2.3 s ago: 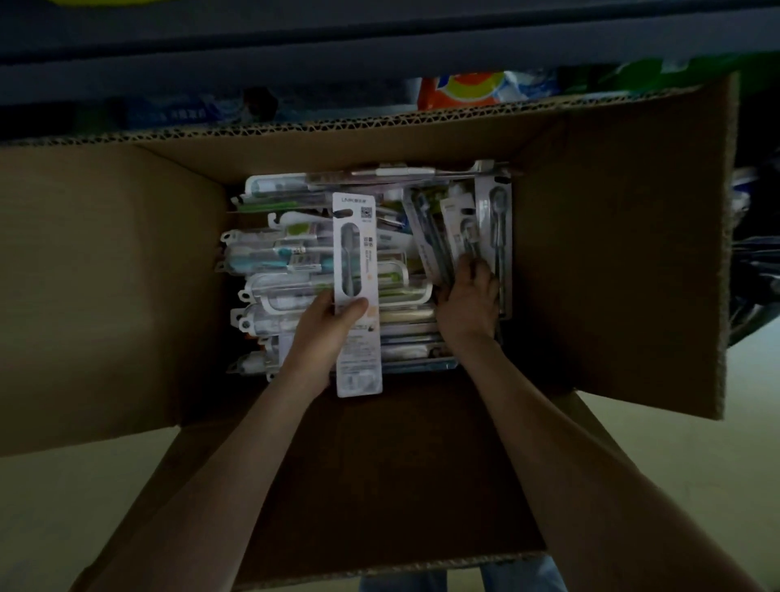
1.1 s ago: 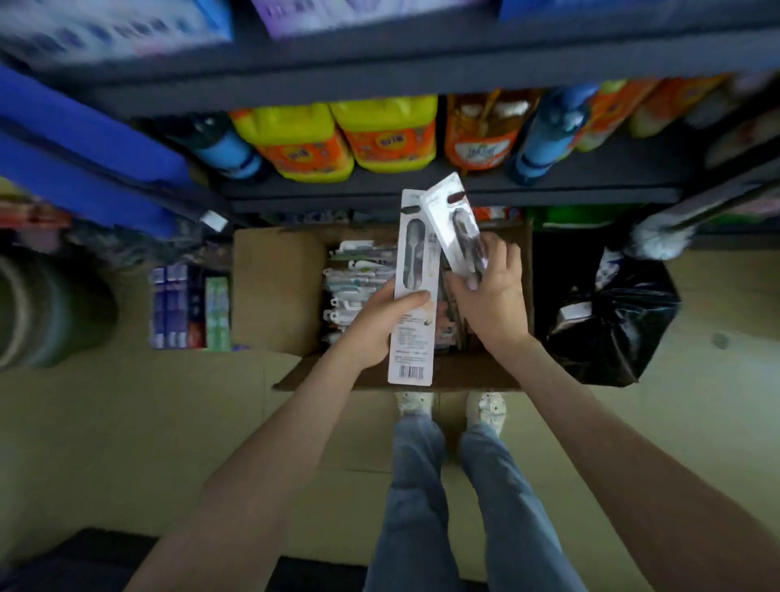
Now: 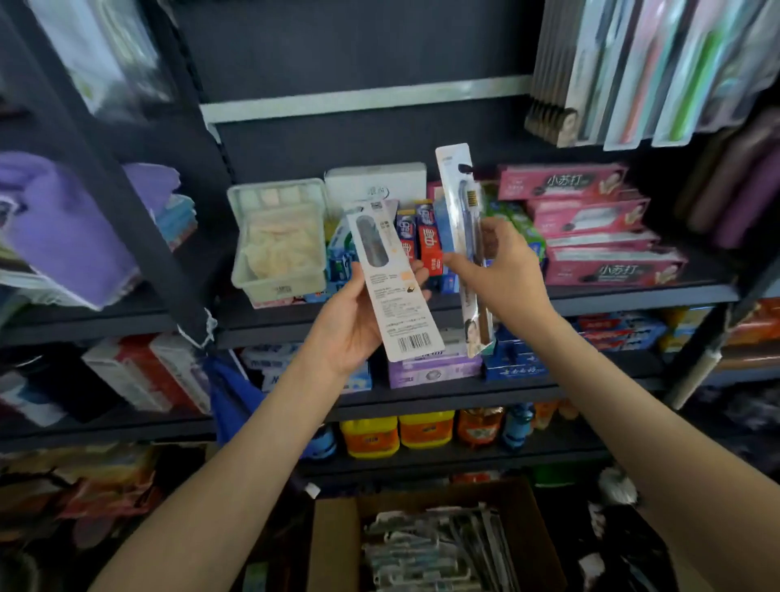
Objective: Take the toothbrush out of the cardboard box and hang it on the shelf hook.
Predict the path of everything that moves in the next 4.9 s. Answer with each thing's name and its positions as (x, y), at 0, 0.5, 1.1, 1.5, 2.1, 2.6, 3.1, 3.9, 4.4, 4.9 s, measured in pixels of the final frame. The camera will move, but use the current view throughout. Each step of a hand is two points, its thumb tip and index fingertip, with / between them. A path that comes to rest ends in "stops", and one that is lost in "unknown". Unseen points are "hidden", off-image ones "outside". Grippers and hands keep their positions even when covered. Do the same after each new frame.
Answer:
white carded toothbrush pack: (394, 281) (412, 115) (490, 15) (487, 25) (514, 22) (582, 11) (597, 33) (578, 21) (583, 30) (577, 35)
white carded toothbrush pack: (467, 248) (550, 93) (587, 16) (556, 42) (545, 40) stops
left hand: (361, 263)/(406, 263) (423, 109)/(419, 110) (511, 23)/(470, 12) (503, 35)/(467, 25) (521, 58)/(474, 39) (558, 95)/(517, 33) (533, 55)/outside (508, 8)/outside (502, 7)/outside (492, 10)/outside
right hand: (448, 252)/(474, 222) (524, 101)/(559, 50) (568, 17)/outside (531, 22)/(575, 4) outside (544, 18)/outside (565, 31)/outside (551, 12)/outside (550, 30)/outside (547, 38)/outside

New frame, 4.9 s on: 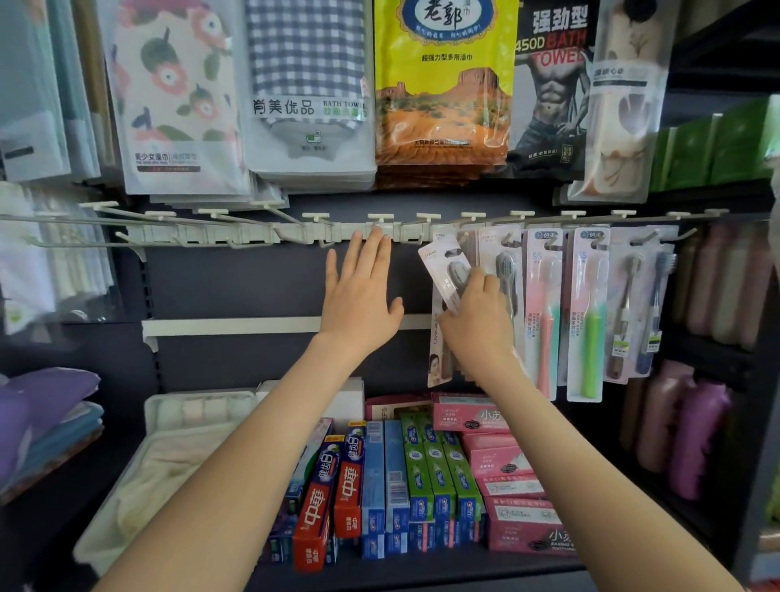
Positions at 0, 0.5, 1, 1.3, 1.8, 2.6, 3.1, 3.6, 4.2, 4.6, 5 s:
white carded toothbrush pack: (472, 315) (470, 316) (451, 311) stops
left hand: (398, 291)/(381, 227) (395, 294)/(382, 231) (398, 308)/(390, 243) (399, 319)/(394, 258) (412, 441)/(397, 381) outside outside outside outside outside outside
right hand: (450, 309)/(475, 268) (454, 303)/(476, 261) (434, 290)/(484, 247) (428, 304)/(471, 263) (443, 421)/(454, 373) outside outside outside outside outside outside

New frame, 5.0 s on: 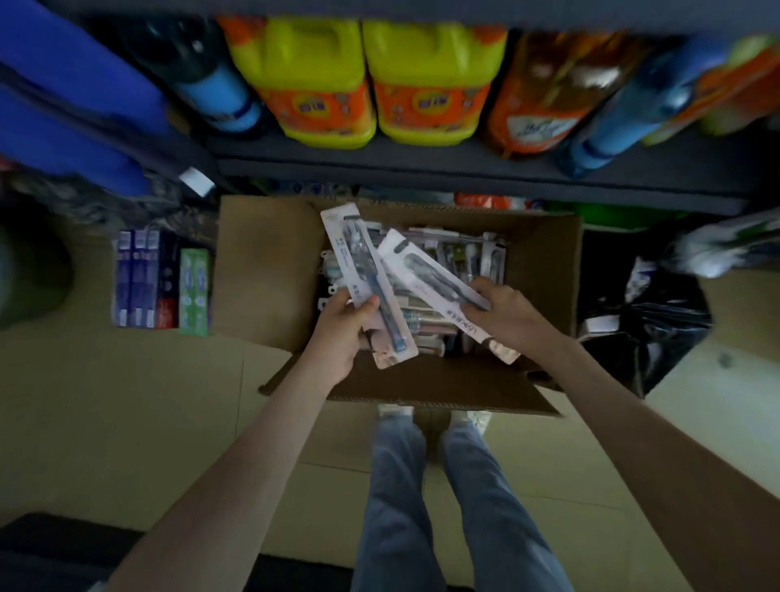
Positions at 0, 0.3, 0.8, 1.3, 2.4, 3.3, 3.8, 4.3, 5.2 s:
carded blue-grey toothbrush pack: (369, 286) (434, 289) hidden hidden hidden hidden hidden hidden hidden
carded dark grey toothbrush pack: (448, 295) (516, 252) hidden hidden hidden hidden hidden hidden hidden
left hand: (376, 300)/(379, 288) (447, 329)/(453, 289) unknown
right hand: (458, 301)/(457, 301) (533, 285)/(534, 282) unknown

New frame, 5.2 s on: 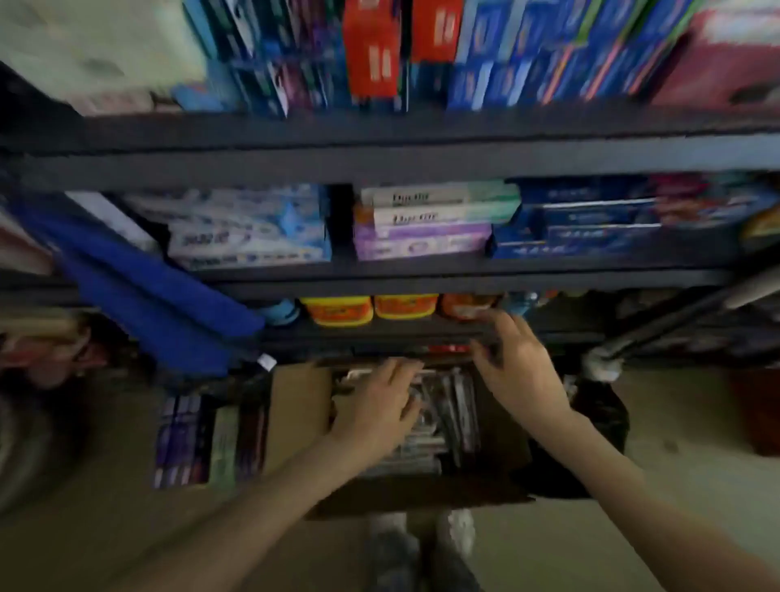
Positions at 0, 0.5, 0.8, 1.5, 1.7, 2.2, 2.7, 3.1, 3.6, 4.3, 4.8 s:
clear toothbrush case with teal label: hidden (450, 406) (450, 406) (450, 406) (450, 409) (440, 411) (383, 419) (378, 409) (379, 405) hidden hidden
carded grey-green toothbrush pack: hidden (433, 404) (433, 404) (433, 404) (433, 404) (433, 404) (433, 404) (437, 411) (440, 411) (433, 403) (406, 413)
left hand: (421, 388)/(427, 353) (369, 461)/(368, 434) (377, 462)/(376, 435) (417, 435)/(409, 406) (417, 443)/(409, 416) (419, 426)/(414, 415) (389, 420)/(378, 425) (395, 423)/(386, 407) (410, 423)/(406, 411) (448, 416)/(446, 413) (416, 420)/(416, 415)
right hand: (473, 346)/(476, 317) (418, 442)/(427, 418) (411, 442)/(417, 419) (445, 423)/(457, 412) (443, 422)/(453, 420) (446, 413)/(444, 413) (435, 415)/(442, 413) (432, 433)/(446, 423) (442, 434)/(452, 427) (442, 439)/(446, 427) (444, 411)/(465, 411)

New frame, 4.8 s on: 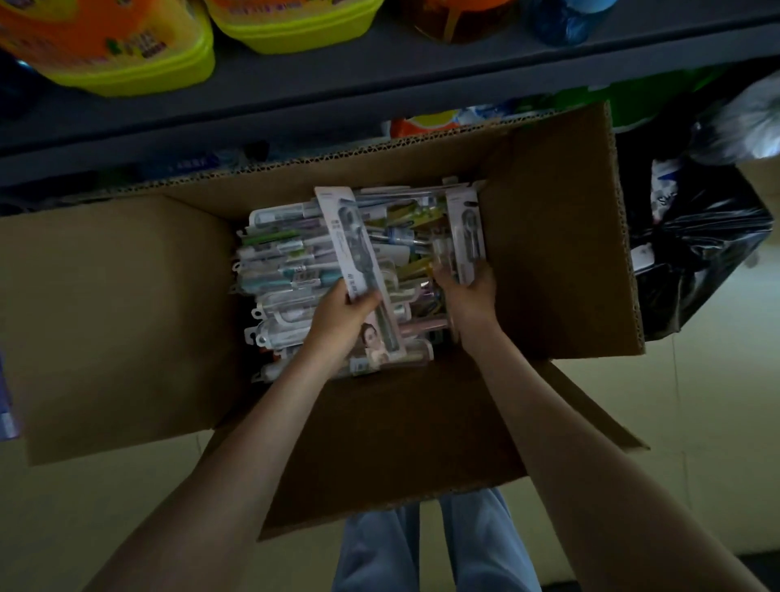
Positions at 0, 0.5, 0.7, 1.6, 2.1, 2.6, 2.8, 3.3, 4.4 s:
carded grey-green toothbrush pack: (361, 276) (366, 272) (368, 276) (354, 284) (367, 274) (376, 286) (388, 307) hidden hidden
carded grey toothbrush pack: (468, 250) (462, 262) (461, 262) (460, 265) (458, 259) (462, 262) (486, 285) hidden hidden
left hand: (379, 289)/(379, 279) (380, 290)/(381, 276) (384, 293)/(382, 278) (370, 298)/(368, 285) (382, 292)/(382, 279) (392, 302)/(394, 289) (405, 348)/(403, 318) unknown
right hand: (434, 262)/(471, 255) (428, 277)/(486, 264) (436, 274)/(480, 261) (428, 281)/(474, 251) (433, 265)/(478, 251) (435, 258)/(447, 244) (447, 294)/(465, 268) unknown

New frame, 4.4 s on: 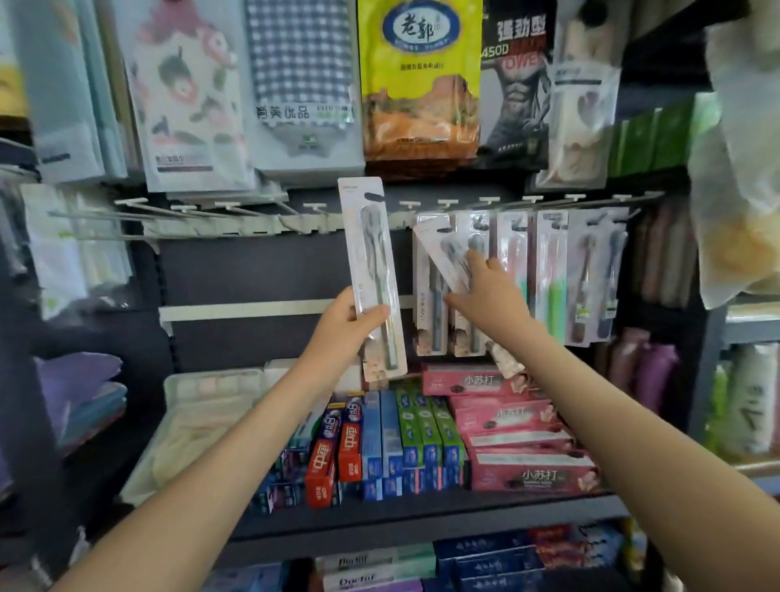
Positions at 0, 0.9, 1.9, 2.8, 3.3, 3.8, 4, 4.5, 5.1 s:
carded grey-green toothbrush pack: (373, 280) (351, 287) (373, 312) (451, 289) (459, 281) (436, 275) (431, 277) (417, 290) (386, 270)
carded grey toothbrush pack: (469, 293) (452, 288) (424, 288) stops
left hand: (386, 306)/(389, 288) (363, 311)/(362, 293) (384, 336)/(386, 317) (376, 268)/(359, 219) (355, 256)/(345, 203) (355, 264)/(346, 212) (350, 264)/(343, 214) (338, 265)/(341, 222) (341, 332)/(339, 279)
right hand: (443, 292)/(466, 248) (434, 287)/(457, 247) (392, 287)/(418, 254) (438, 284)/(446, 232) (443, 277)/(450, 226) (422, 283)/(423, 227) (414, 277)/(421, 224) (401, 276)/(417, 229) (373, 305)/(392, 260)

